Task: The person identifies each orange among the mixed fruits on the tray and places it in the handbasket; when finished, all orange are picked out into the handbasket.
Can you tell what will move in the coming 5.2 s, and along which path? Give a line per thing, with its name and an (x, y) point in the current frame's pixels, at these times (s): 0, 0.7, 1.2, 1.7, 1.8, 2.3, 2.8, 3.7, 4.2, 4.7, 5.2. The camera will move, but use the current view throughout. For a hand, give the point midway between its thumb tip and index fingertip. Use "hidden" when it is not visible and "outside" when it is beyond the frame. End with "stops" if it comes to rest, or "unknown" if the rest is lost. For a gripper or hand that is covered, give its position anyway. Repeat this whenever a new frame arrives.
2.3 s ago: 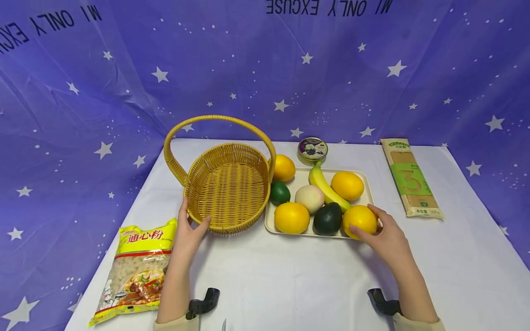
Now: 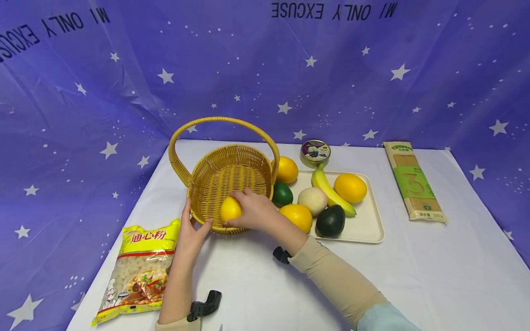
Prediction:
orange: (350, 188) (350, 188) (350, 188) (350, 188) (350, 188) (352, 187) (353, 187) (269, 191) (216, 183) (207, 195) (213, 196)
right hand: (225, 210) (262, 180) (340, 156) (361, 172) (359, 176) (355, 182) (357, 182) (270, 188) (213, 183) (203, 196) (205, 194)

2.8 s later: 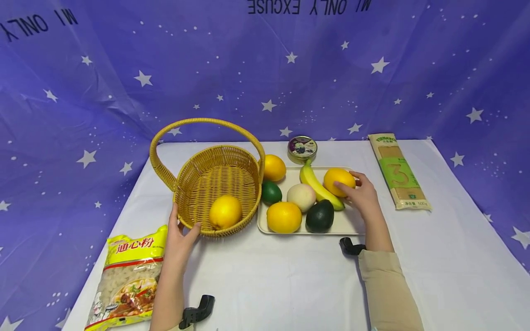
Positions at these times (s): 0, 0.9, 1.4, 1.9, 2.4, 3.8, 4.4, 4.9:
orange: (340, 182) (254, 191) (201, 185) (194, 198) (200, 199) (211, 193) stops
orange: (284, 217) (284, 217) (284, 217) (284, 217) (284, 217) (284, 218) (283, 218) (281, 205)
right hand: (343, 176) (256, 187) (197, 186) (188, 199) (190, 198) (283, 215) (280, 218) (278, 206)

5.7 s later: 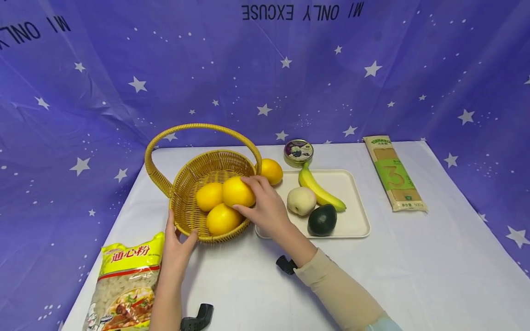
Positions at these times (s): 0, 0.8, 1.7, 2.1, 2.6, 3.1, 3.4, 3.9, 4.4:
orange: (270, 173) (270, 173) (270, 173) (270, 173) (269, 170) (268, 170) (271, 167) (289, 162) (228, 189)
right hand: (236, 193) (235, 191) (244, 188) (267, 169) (268, 164) (266, 170) (270, 168) (288, 160) (226, 188)

